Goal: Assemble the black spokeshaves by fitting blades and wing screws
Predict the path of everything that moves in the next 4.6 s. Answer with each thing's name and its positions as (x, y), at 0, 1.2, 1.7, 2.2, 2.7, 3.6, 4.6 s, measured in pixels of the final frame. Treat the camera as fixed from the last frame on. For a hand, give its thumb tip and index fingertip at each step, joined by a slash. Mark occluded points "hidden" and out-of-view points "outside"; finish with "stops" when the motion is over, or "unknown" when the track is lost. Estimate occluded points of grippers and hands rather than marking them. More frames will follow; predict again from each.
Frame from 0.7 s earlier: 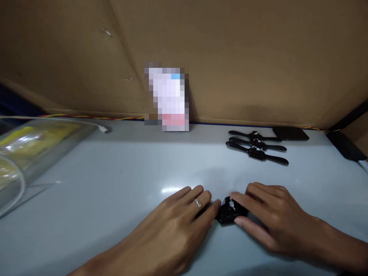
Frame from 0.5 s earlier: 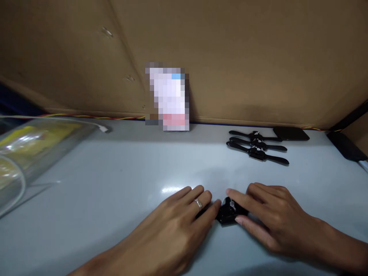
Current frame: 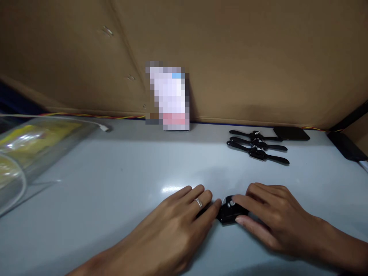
left hand: (199, 218)/(221, 211) (198, 219)/(215, 218) (204, 217)/(213, 223) (209, 216)/(210, 224) (212, 216)/(227, 199) (210, 214)/(216, 214) (201, 215)/(213, 220)
right hand: (239, 215)/(235, 205) (240, 217)/(231, 204) (245, 223)/(241, 206) (257, 211)/(248, 214) (253, 211)/(238, 207) (260, 209)/(249, 215) (250, 210)/(245, 211)

